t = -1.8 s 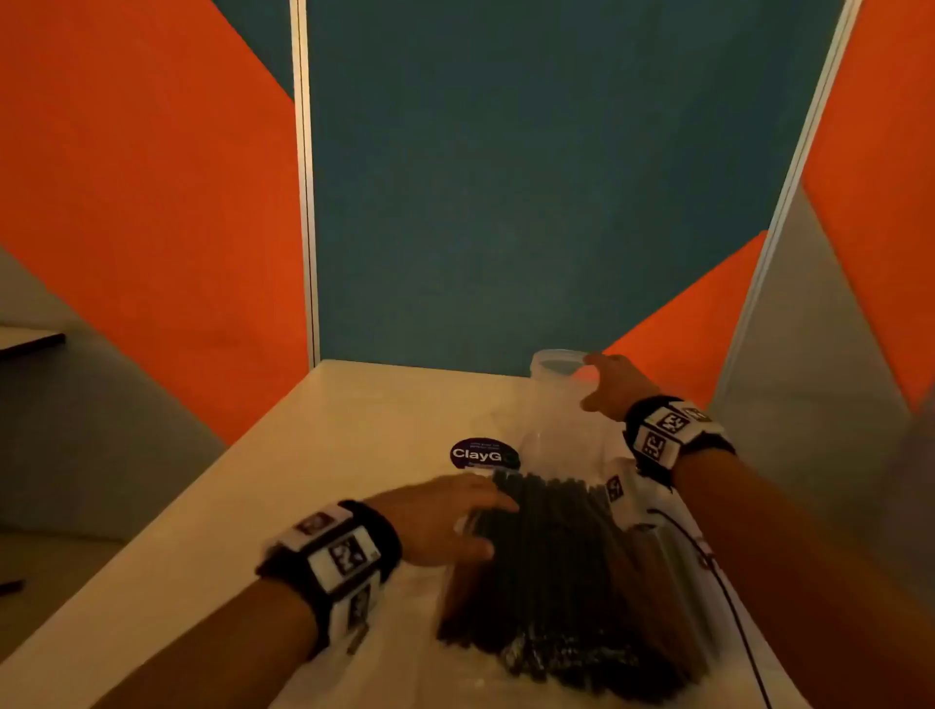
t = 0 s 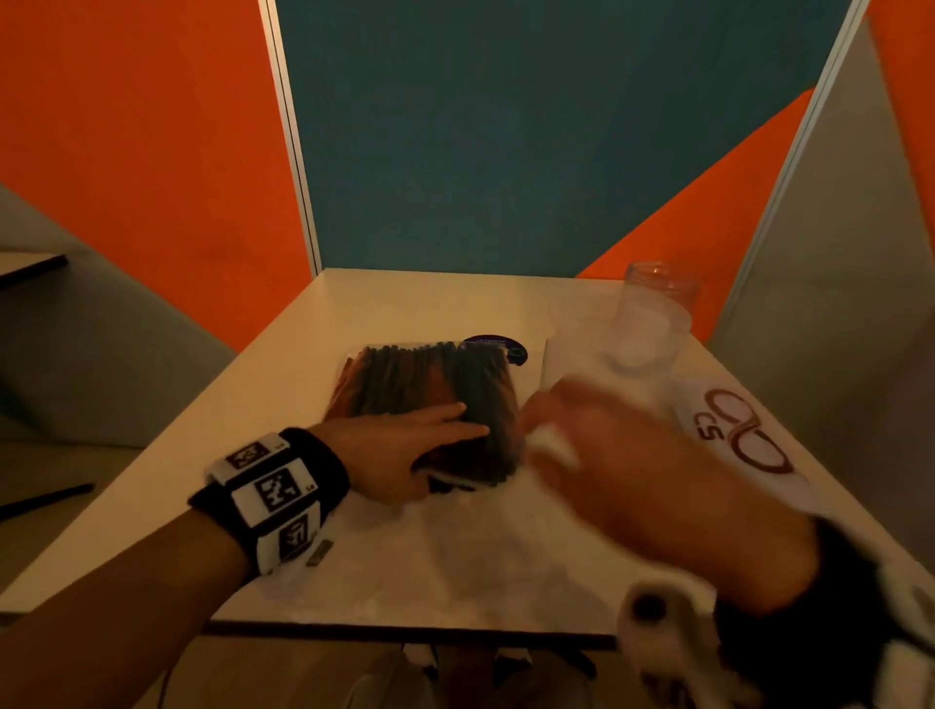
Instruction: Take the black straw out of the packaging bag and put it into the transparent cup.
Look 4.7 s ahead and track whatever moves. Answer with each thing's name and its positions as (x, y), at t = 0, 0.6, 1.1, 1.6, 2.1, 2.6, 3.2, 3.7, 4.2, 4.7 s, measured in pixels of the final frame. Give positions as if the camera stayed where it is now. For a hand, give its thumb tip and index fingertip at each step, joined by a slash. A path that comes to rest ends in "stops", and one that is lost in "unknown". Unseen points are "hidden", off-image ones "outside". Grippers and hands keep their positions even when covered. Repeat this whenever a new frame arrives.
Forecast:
clear plastic bag of straws: (427, 431) (413, 430) (427, 420) (421, 407) (411, 393) stops
large transparent plastic cup: (611, 365) (611, 365) (611, 365) (611, 365) (611, 365) (611, 365) (611, 365) (611, 365) (611, 365) (604, 387)
bunch of black straws: hidden hidden hidden (466, 430) (491, 382) (480, 371) (488, 394) (493, 387) (764, 127) (628, 341)
left hand: (431, 485)/(489, 423) (432, 449)/(497, 404) (448, 442)/(502, 397) (453, 451)/(497, 391) (521, 399)/(531, 369) (518, 397)/(509, 374) (541, 445)/(534, 412) (541, 429)/(529, 409) (581, 353)/(579, 275) (600, 344)/(580, 323)

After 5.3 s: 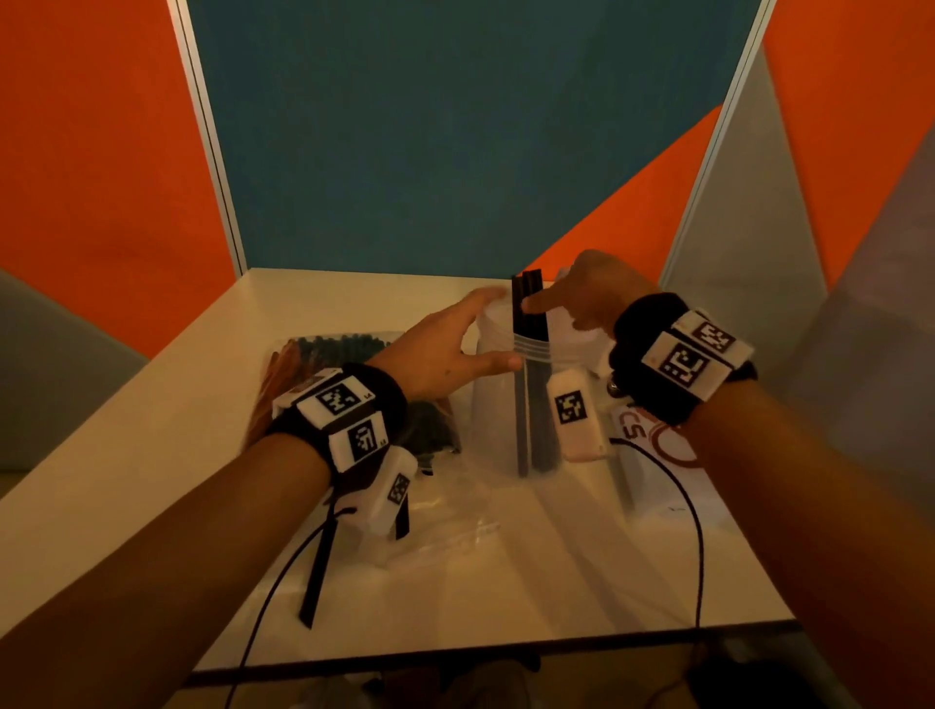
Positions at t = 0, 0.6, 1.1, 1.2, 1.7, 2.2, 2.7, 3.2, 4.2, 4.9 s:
clear plastic bag of straws: (351, 402) (354, 414) (348, 420) (348, 420) (349, 422) (353, 419) (343, 405) stops
bunch of black straws: hidden hidden hidden hidden hidden (384, 451) (415, 427) (394, 350) (411, 417) (609, 235)
left hand: (525, 359)/(511, 289) (370, 471)/(411, 420) (367, 450)/(408, 426) (369, 444)/(410, 422) (369, 423)/(407, 401) (382, 426)/(414, 401) (449, 440)/(459, 436) (438, 351)/(446, 365) (455, 446)/(458, 441) (512, 347)/(517, 324)
right hand: (522, 301)/(546, 294) (311, 611)/(281, 575) (378, 553)/(357, 498) (380, 508)/(370, 478) (373, 457)/(375, 453) (397, 485)/(390, 475) (405, 438)/(390, 420) (353, 344)/(376, 254) (380, 354)/(375, 346) (611, 157)/(615, 167)

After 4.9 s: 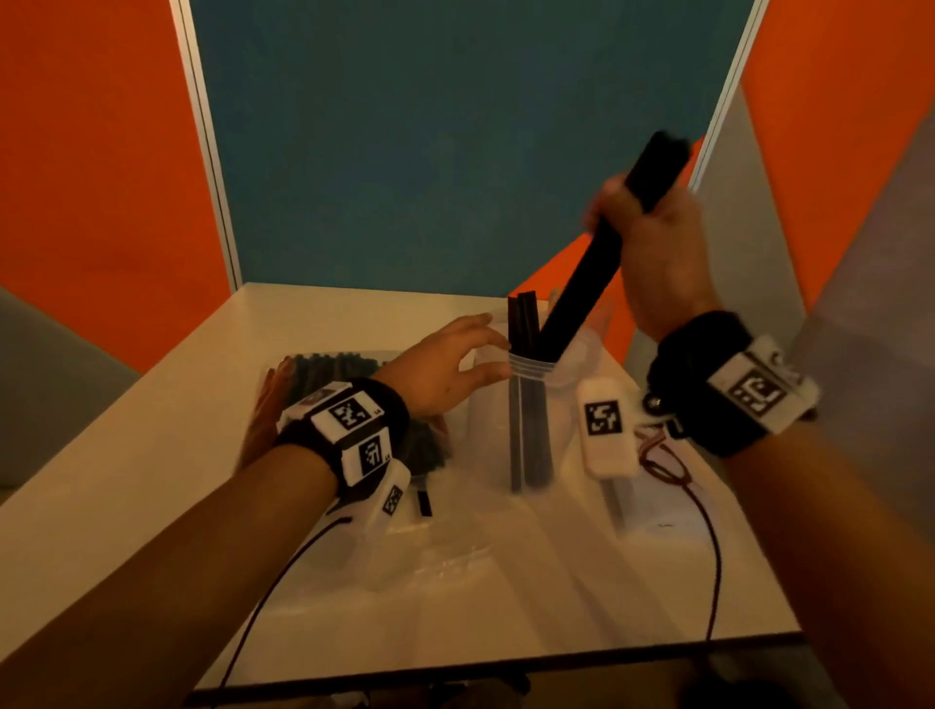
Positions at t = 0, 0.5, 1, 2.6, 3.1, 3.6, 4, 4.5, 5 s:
clear plastic bag of straws: (351, 417) (351, 417) (351, 417) (353, 441) (351, 443) (357, 443) (368, 442) (350, 441) (337, 429)
large transparent plastic cup: (526, 409) (519, 410) (501, 425) stops
bunch of black straws: (599, 263) (536, 373) (528, 391) hidden hidden hidden hidden hidden hidden
bunch of black straws: hidden hidden hidden hidden hidden (407, 460) (419, 457) (453, 417) (432, 409)
left hand: (507, 367)/(512, 345) (509, 363)/(508, 351) (504, 384)/(491, 303) (413, 446)/(447, 413) (412, 441)/(445, 407) (395, 426)/(428, 409) (407, 430)/(439, 400) (422, 485)/(453, 382) (478, 417)/(483, 407)
right hand: (601, 192)/(604, 201) (510, 340)/(535, 323) (531, 323)/(554, 300) (396, 482)/(402, 463) (386, 462)/(398, 433) (415, 502)/(425, 481) (448, 498)/(435, 447) (512, 389)/(487, 401) (379, 378)/(405, 357)

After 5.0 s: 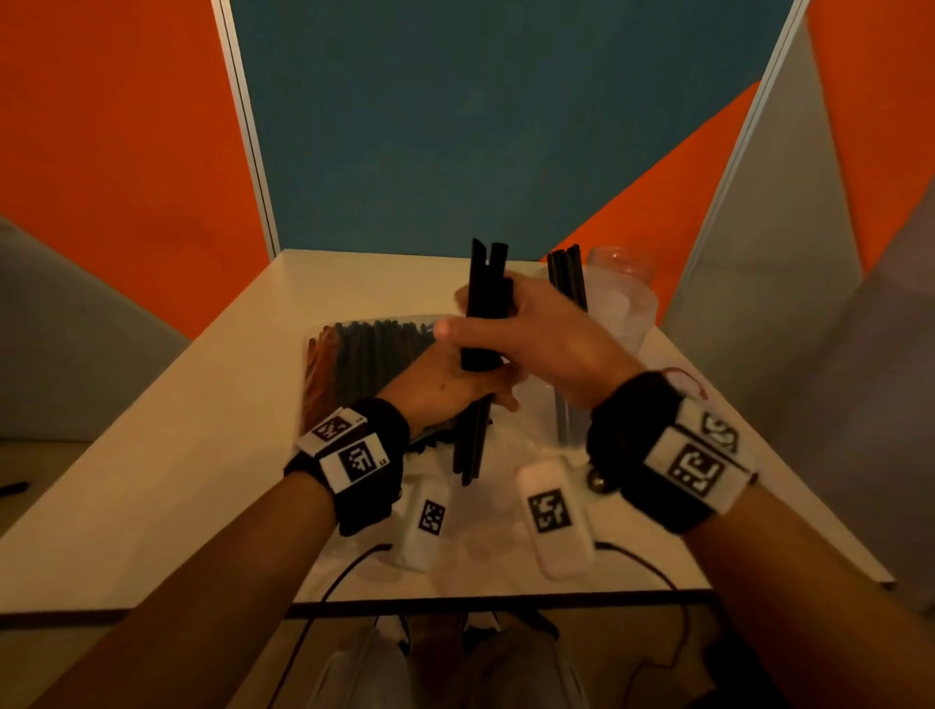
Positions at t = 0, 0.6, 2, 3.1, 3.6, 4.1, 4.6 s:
bunch of black straws: (479, 358) (475, 389) (575, 344) hidden hidden hidden hidden
left hand: (523, 367)/(529, 358) (514, 432)/(521, 412) (553, 354)/(576, 287) (436, 380)/(480, 363) (442, 386)/(481, 372) (442, 387)/(478, 370) (431, 428)/(470, 371)
right hand: (431, 326)/(453, 308) (431, 344)/(433, 337) (557, 285)/(581, 278) (426, 421)/(425, 415) (482, 380)/(474, 401) (537, 449)/(546, 454) (509, 460)/(509, 468)

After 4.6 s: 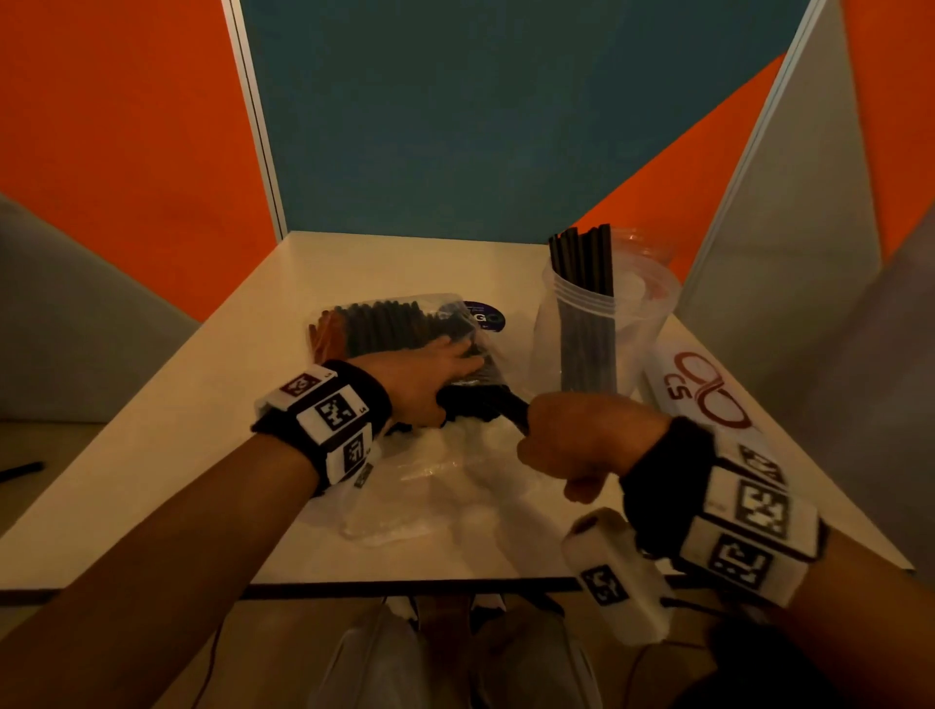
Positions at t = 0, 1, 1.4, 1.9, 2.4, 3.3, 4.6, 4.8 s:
bunch of black straws: (489, 403) (481, 347) (488, 373) (488, 368) (659, 166) (597, 322) (601, 312) (601, 315)
left hand: (445, 411)/(484, 354) (517, 344)/(532, 318) (532, 404)/(538, 368) (527, 407)/(537, 379) (584, 338)/(569, 268) (589, 314)/(598, 269) (593, 335)/(600, 268) (592, 336)/(600, 269)
right hand: (527, 445)/(526, 452) (454, 297)/(461, 276) (455, 304)/(465, 280) (448, 305)/(455, 312) (656, 70)/(659, 97) (577, 271)/(602, 273) (599, 212)/(611, 213) (583, 221)/(599, 223)

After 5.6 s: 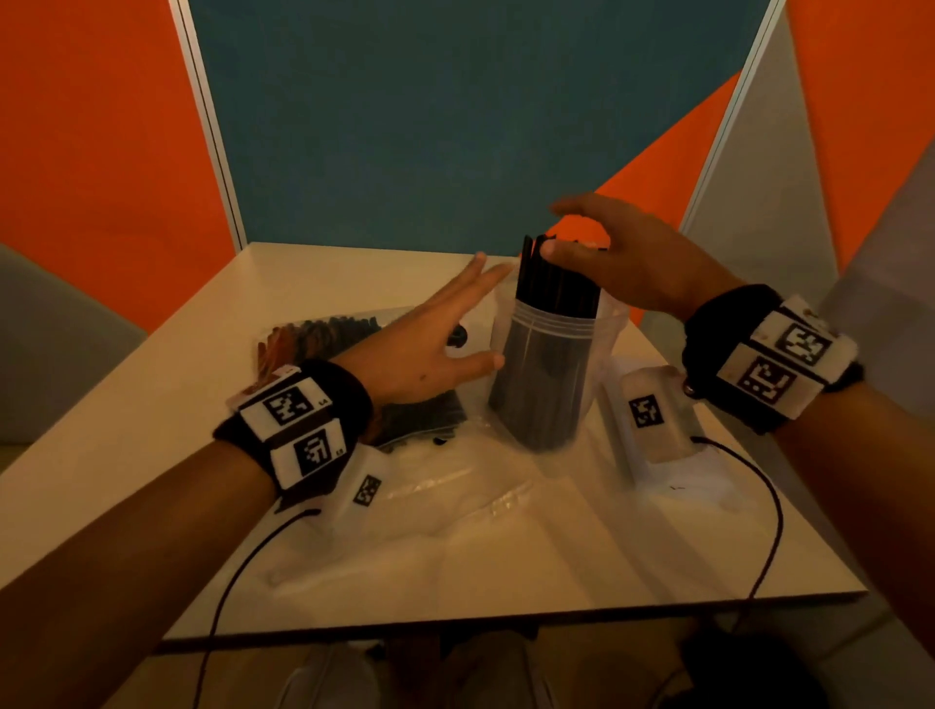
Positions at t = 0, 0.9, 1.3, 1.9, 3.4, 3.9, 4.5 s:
clear plastic bag of straws: (358, 387) (348, 402) (345, 400) (345, 400) (337, 385) stops
bunch of black straws: hidden hidden hidden (413, 422) (448, 375) (458, 383) (656, 119)
left hand: (506, 357)/(506, 257) (404, 397)/(431, 366) (401, 396)/(429, 366) (404, 402)/(434, 377) (492, 361)/(497, 315) (508, 417)/(509, 379) (524, 297)/(504, 258)

